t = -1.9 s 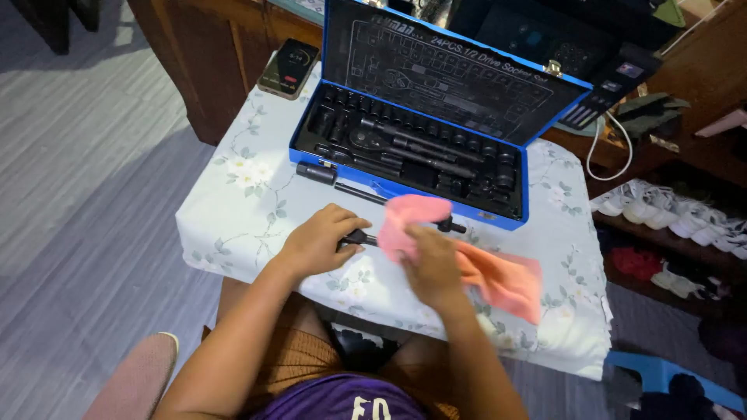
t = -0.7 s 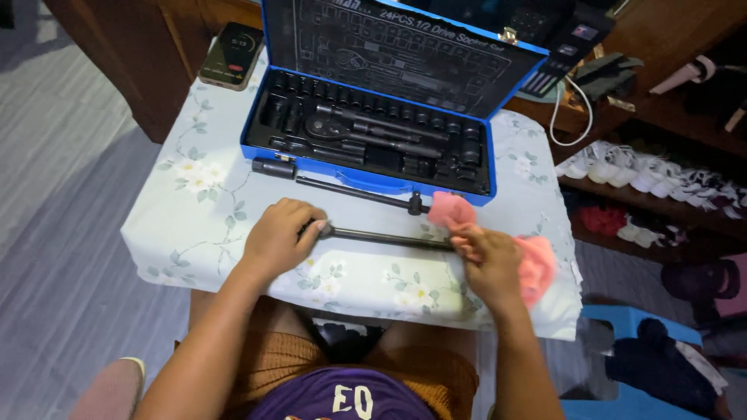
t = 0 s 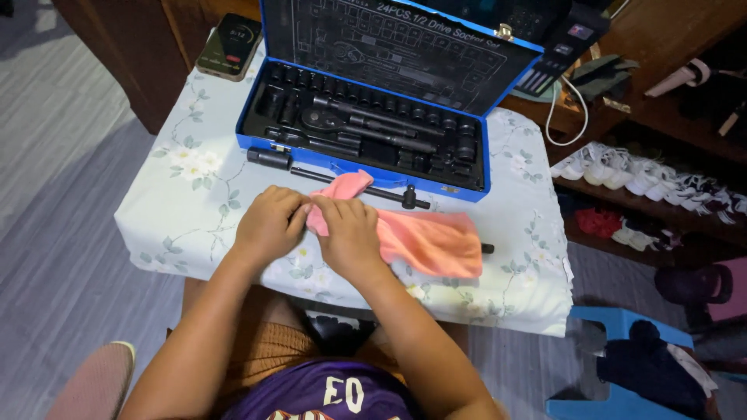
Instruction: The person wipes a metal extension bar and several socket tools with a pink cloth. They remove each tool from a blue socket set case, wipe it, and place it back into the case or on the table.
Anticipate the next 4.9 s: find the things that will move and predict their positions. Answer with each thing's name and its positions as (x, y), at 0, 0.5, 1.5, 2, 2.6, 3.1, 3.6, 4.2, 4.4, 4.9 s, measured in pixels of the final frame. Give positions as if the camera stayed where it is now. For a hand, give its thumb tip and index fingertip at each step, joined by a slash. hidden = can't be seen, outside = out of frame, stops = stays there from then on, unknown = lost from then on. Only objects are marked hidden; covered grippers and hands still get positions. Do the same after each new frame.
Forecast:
pink cloth: (409, 233) (451, 231) (489, 239) (478, 248) (401, 237) (416, 234) (488, 249) (491, 246) (474, 251) (401, 238)
long metal breaker bar with swivel head: (391, 231) (393, 233) (390, 247) (382, 237) (387, 237) (385, 239) (381, 236) (382, 237) stops
left hand: (311, 209)/(310, 209) (326, 238)/(319, 215) (318, 214)/(292, 231) (312, 192)/(293, 214) (308, 189)/(304, 195) (309, 192)/(304, 199) stops
right hand: (318, 229)/(314, 201) (417, 247)/(422, 223) (450, 243)/(463, 237) (431, 264)/(442, 243) (314, 244)/(305, 214) (351, 259)/(347, 227) (445, 257)/(444, 243) (440, 242)/(447, 241) (404, 244)/(414, 236) (305, 243)/(310, 218)

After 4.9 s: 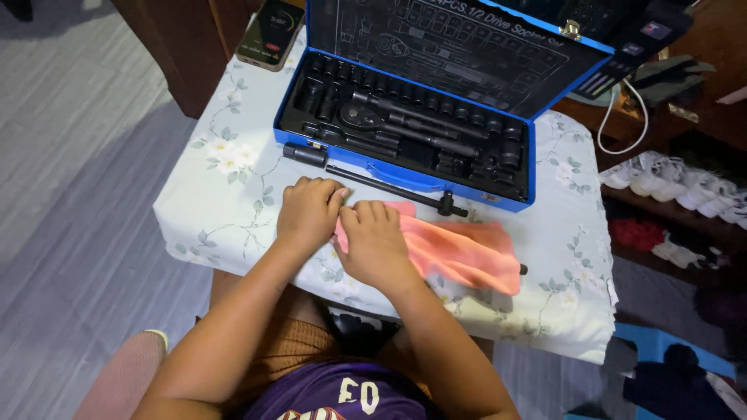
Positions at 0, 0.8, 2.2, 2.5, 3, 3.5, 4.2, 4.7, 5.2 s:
pink cloth: (438, 246) (527, 268) (590, 262) (579, 254) stops
long metal breaker bar with swivel head: (420, 245) (417, 242) (434, 236) (426, 234) (428, 236) (423, 237) (419, 227) (415, 202) (408, 226)
left hand: (345, 192)/(341, 199) (348, 197)/(340, 201) (360, 230)/(361, 217) (357, 227)/(359, 214) (359, 224)/(360, 212) (325, 195)/(330, 185) (303, 188)/(314, 176) (314, 190)/(287, 156) (319, 196)/(318, 177)
right hand: (337, 242)/(344, 218) (477, 279)/(480, 267) (540, 210)/(573, 206) (432, 247)/(437, 228) (436, 243)/(439, 232) (439, 242)/(440, 242) (446, 235)/(444, 235) (440, 209)/(442, 217) (448, 241)/(448, 232)

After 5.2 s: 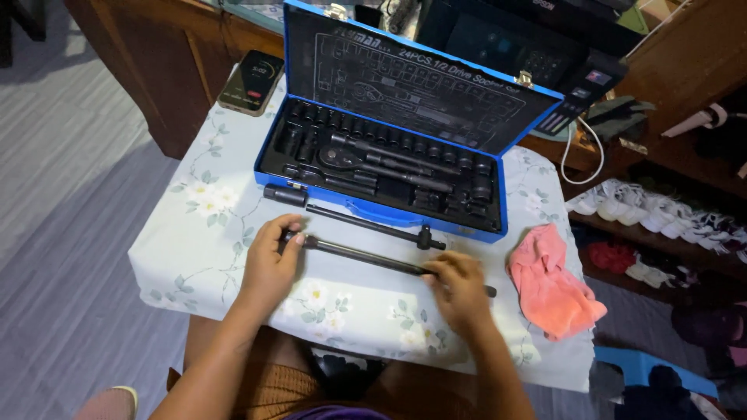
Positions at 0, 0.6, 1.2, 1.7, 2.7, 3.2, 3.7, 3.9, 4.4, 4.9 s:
pink cloth: (551, 283) (558, 281) (544, 281) (511, 263) (503, 259) (519, 265) (473, 253) (461, 248) (495, 253) (450, 241)
left hand: (299, 237)/(299, 219) (302, 235)/(305, 224) (303, 230)/(308, 227) (303, 231)/(311, 229) (324, 256)/(327, 245) (326, 255)/(327, 242) stops
right hand: (428, 276)/(428, 268) (507, 261)/(523, 245) (483, 222)/(485, 220) (429, 224)/(429, 210) (432, 229)/(428, 207) (476, 225)/(468, 217) (386, 208)/(382, 200) (366, 207)/(364, 197) (431, 231)/(436, 206) (361, 221)/(352, 215)

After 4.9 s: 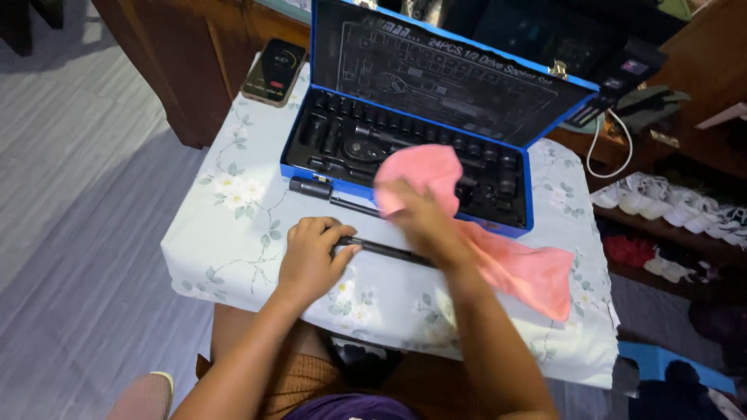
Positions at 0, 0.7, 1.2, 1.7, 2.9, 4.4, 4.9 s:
pink cloth: (479, 236) (490, 237) (507, 233) (475, 234) (470, 197) (468, 130) (475, 145)
left hand: (356, 249)/(352, 236) (357, 245)/(352, 231) (373, 134)/(353, 114) (376, 140)/(353, 121) stops
right hand: (387, 214)/(378, 207) (443, 214)/(434, 208) (476, 201)/(477, 192) (456, 176)/(469, 150) (458, 138)/(484, 141) (425, 97)/(429, 69) (491, 100)/(538, 90)

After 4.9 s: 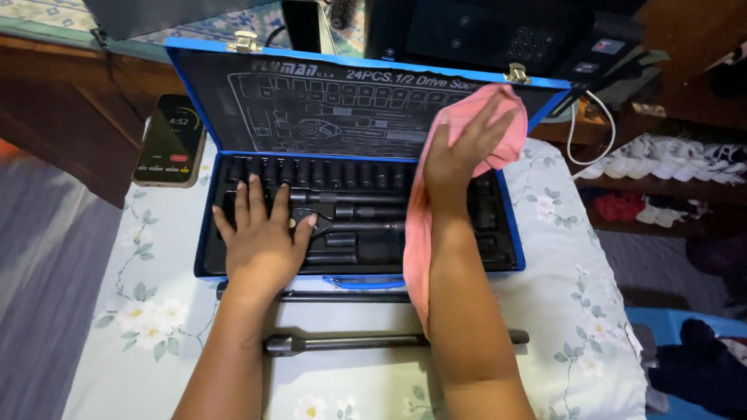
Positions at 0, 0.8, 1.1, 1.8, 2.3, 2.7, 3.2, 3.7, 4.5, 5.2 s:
pink cloth: (434, 175) (413, 184) (394, 189) (324, 158) (304, 169) (336, 196) (357, 202) (335, 197) (377, 191) (350, 169)
right hand: (442, 118)/(494, 99) (447, 131)/(460, 116) (432, 128)/(441, 119) (257, 133)/(249, 101) (247, 139)/(234, 113) (260, 176)/(243, 153) (271, 174)/(259, 158) (313, 110)/(309, 93) (427, 100)/(450, 85) (305, 116)/(317, 75)

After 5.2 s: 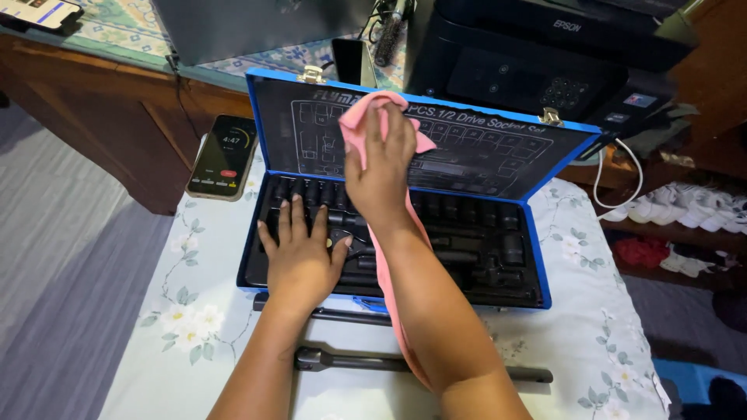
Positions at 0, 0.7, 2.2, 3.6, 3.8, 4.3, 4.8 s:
pink cloth: (391, 192) (376, 202) (349, 208) (399, 289) (377, 299) (423, 302) (523, 287)
left hand: (347, 237)/(321, 212) (348, 237)/(322, 213) (333, 251)/(323, 216) (347, 237)/(321, 213) stops
right hand: (353, 142)/(371, 107) (326, 168)/(297, 151) (281, 152)/(262, 122) (390, 231)/(407, 192) (354, 264)/(353, 224) (448, 258)/(452, 227) (579, 248)/(586, 235)

